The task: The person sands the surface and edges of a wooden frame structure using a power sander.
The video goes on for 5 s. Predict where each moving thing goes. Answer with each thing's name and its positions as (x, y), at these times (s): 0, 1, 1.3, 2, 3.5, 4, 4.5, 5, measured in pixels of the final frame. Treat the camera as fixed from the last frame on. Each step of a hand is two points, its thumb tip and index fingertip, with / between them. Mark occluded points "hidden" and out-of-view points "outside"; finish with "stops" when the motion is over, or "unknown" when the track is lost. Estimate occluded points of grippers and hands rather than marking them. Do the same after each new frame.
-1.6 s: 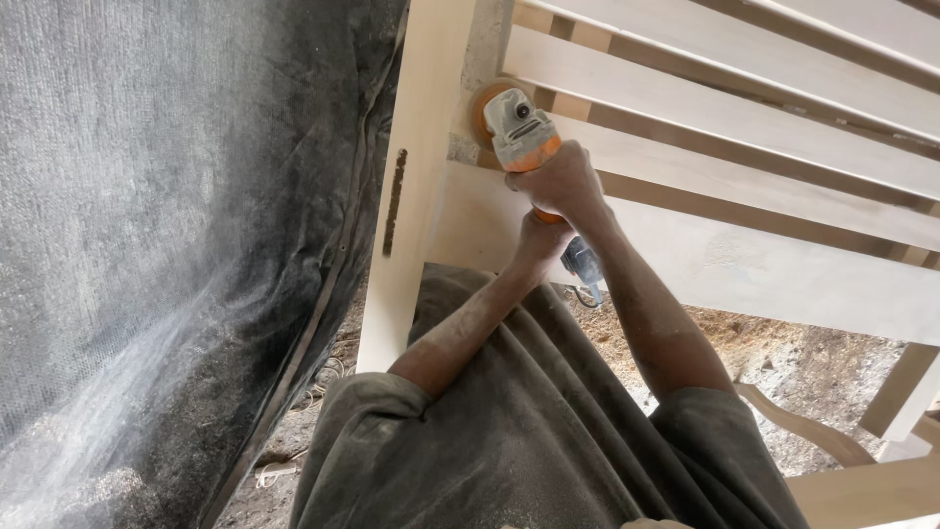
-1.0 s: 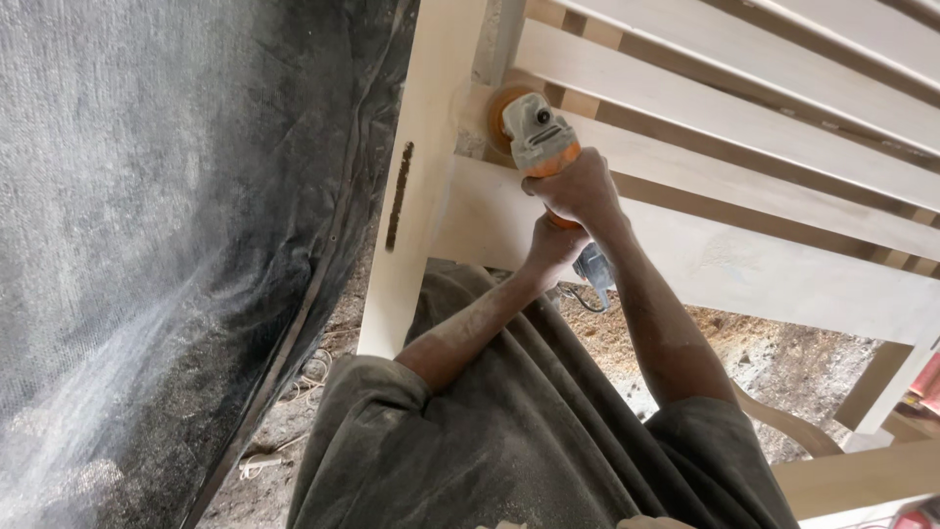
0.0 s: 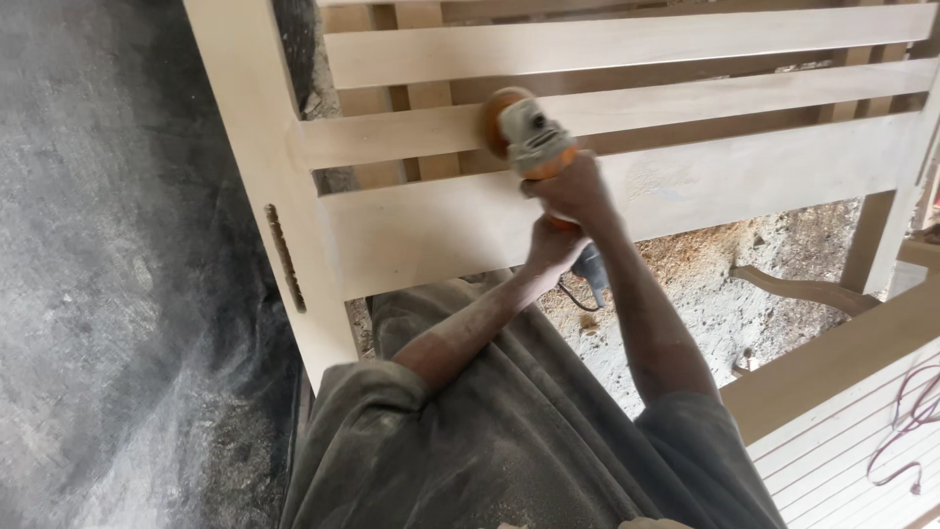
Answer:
orange and grey power sander: (549, 163) (453, 164) (541, 158) (689, 146) (651, 143) (431, 160) (575, 149) (728, 130)
left hand: (603, 227)/(588, 220) (518, 219)/(516, 212) (589, 220)/(583, 216) (707, 221)/(689, 211) (680, 216)/(662, 206) (497, 208)/(497, 204) (618, 213)/(613, 213) (756, 194)/(741, 187)
right hand: (525, 190)/(543, 171) (437, 192)/(462, 182) (520, 180)/(540, 172) (660, 159)/(674, 152) (622, 159)/(639, 143) (425, 186)/(451, 175) (553, 176)/(570, 165) (709, 140)/(729, 122)

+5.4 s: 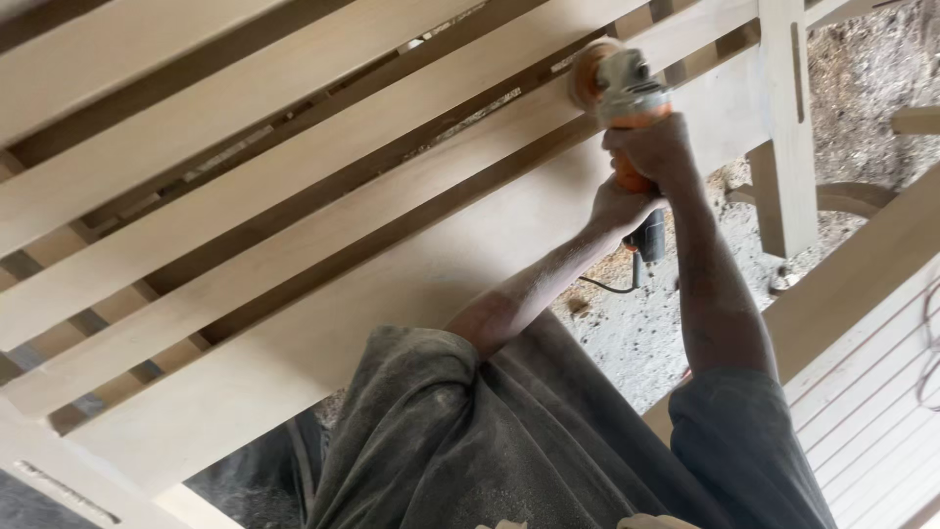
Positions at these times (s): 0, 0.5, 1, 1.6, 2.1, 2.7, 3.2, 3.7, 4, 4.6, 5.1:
orange and grey power sander: (637, 119) (491, 225) (497, 284) (537, 258) (627, 193) (729, 136) (638, 184) (559, 254) (638, 207) (706, 163) (541, 282)
left hand: (674, 199)/(652, 181) (541, 279)/(537, 268) (545, 334)/(535, 312) (586, 305)/(584, 290) (648, 253)/(643, 244) (738, 202)/(734, 203) (650, 246)/(646, 244) (592, 308)/(589, 300) (655, 270)/(653, 267) (716, 229)/(711, 235) (585, 331)/(583, 323)
right hand: (606, 139)/(615, 123) (470, 250)/(486, 234) (482, 309)/(502, 293) (526, 276)/(544, 263) (624, 210)/(636, 199) (717, 148)/(730, 140) (638, 203)/(648, 196) (561, 269)/(571, 261) (634, 223)/(645, 217) (689, 181)/(703, 172) (538, 288)/(551, 284)

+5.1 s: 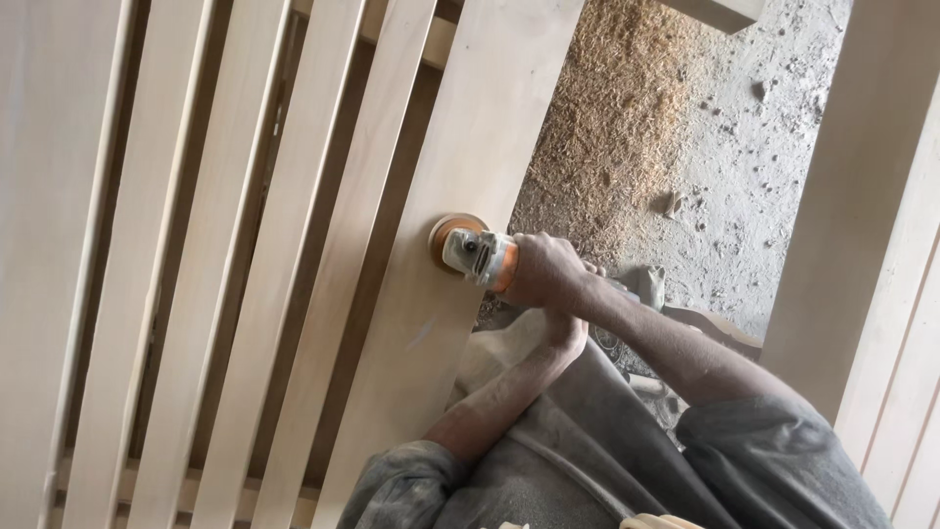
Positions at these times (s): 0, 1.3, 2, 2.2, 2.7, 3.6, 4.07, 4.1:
orange and grey power sander: (505, 266) (538, 217) (597, 104) (619, 50) (578, 139) (601, 65) (609, 12) (610, 7)
left hand: (586, 271)/(584, 263) (607, 245)/(602, 231) (659, 143)/(656, 142) (686, 86)/(686, 92) (646, 170)/(644, 163) (671, 106)/(674, 103) (678, 56)/(679, 51) (676, 53)/(678, 49)
right hand: (495, 279)/(509, 264) (530, 232)/(544, 228) (580, 126)/(595, 118) (604, 77)/(614, 57) (573, 164)/(586, 151) (597, 88)/(606, 73) (601, 29)/(617, 11) (600, 25)/(616, 7)

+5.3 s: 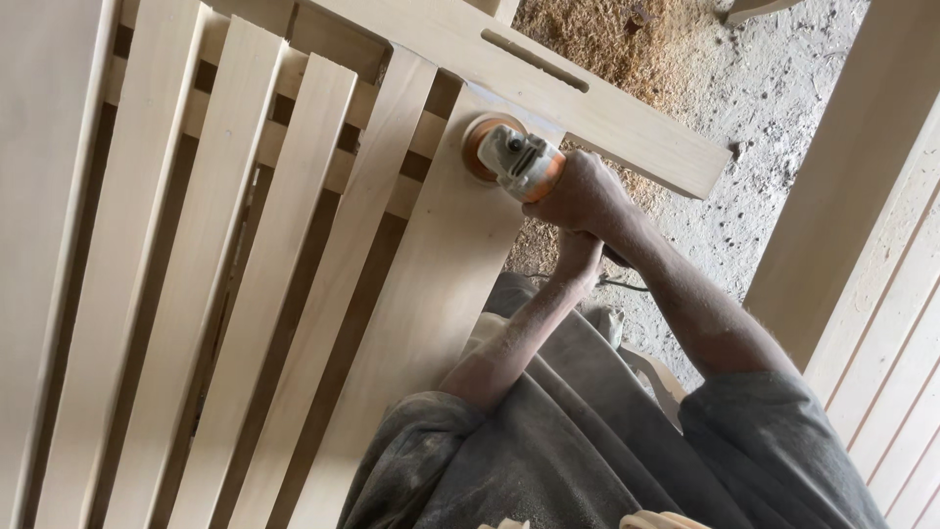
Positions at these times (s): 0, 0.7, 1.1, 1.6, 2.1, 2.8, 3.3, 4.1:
orange and grey power sander: (546, 178) (524, 156) (516, 168) (514, 181) (547, 185) (561, 196) (569, 203) (595, 160)
left hand: (611, 216)/(613, 211) (595, 192)/(597, 189) (589, 197)/(588, 190) (585, 211)/(584, 204) (613, 217)/(614, 210) (628, 226)/(626, 217) (634, 232)/(629, 223) (661, 213)/(665, 211)
right hand: (532, 206)/(546, 190) (514, 187)/(526, 167) (511, 197)/(524, 174) (511, 212)/(520, 188) (538, 212)/(547, 192) (560, 218)/(571, 201) (567, 229)/(577, 213) (579, 190)/(601, 167)

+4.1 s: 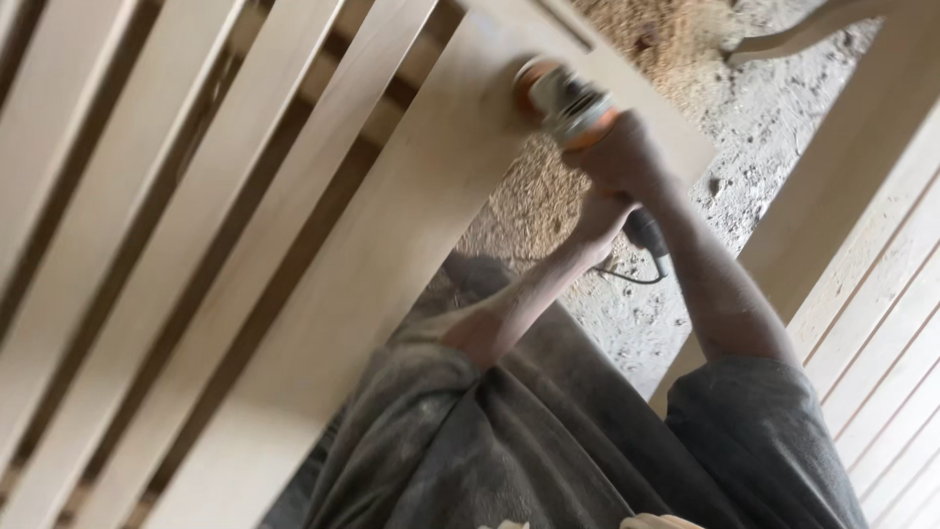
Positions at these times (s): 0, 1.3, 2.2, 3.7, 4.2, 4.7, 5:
orange and grey power sander: (592, 131) (387, 380) (445, 276) (437, 293) (315, 417) (417, 306) (412, 300)
left hand: (647, 196)/(651, 196) (462, 393)/(455, 375) (521, 315)/(518, 303) (510, 346)/(506, 328) (390, 419)/(389, 409) (492, 341)/(489, 329) (488, 347)/(484, 331)
right hand: (570, 159)/(596, 141) (386, 406)/(399, 388) (436, 310)/(447, 280) (431, 319)/(444, 290) (323, 440)/(328, 421) (414, 332)/(424, 303) (407, 326)/(412, 297)

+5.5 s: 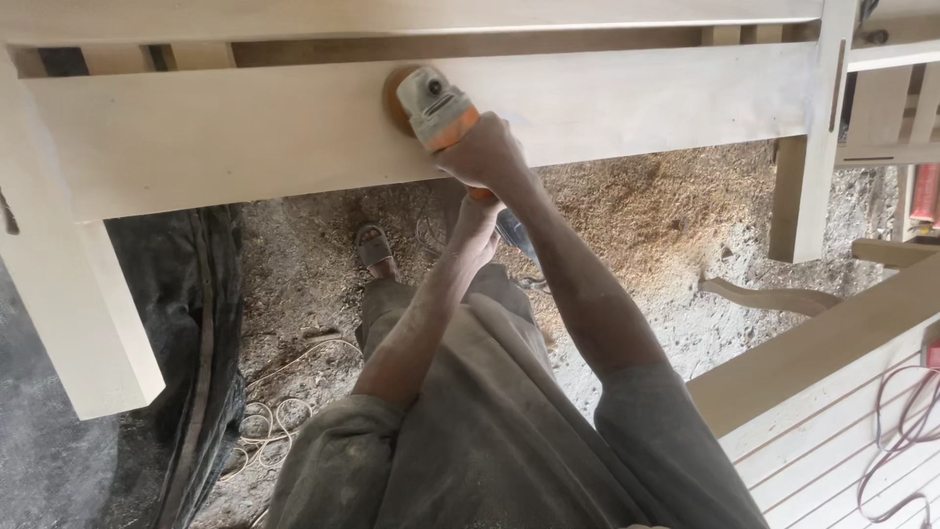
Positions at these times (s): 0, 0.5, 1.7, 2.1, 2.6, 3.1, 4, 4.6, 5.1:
orange and grey power sander: (454, 129) (580, 107) (496, 103) (503, 103) (631, 97) (738, 106) (490, 112) (608, 137) (649, 168)
left hand: (519, 186)/(515, 179) (631, 172)/(624, 170) (558, 167)/(553, 163) (566, 166)/(559, 165) (676, 168)/(662, 165) (742, 189)/(730, 186) (542, 196)/(538, 189) (645, 216)/(637, 208) (678, 235)/(670, 226)
right hand: (441, 159)/(455, 147) (556, 136)/(577, 122) (476, 140)/(495, 128) (488, 138)/(506, 126) (607, 124)/(624, 117) (709, 121)/(713, 119) (466, 146)/(480, 135) (584, 162)/(596, 152) (628, 178)/(640, 170)

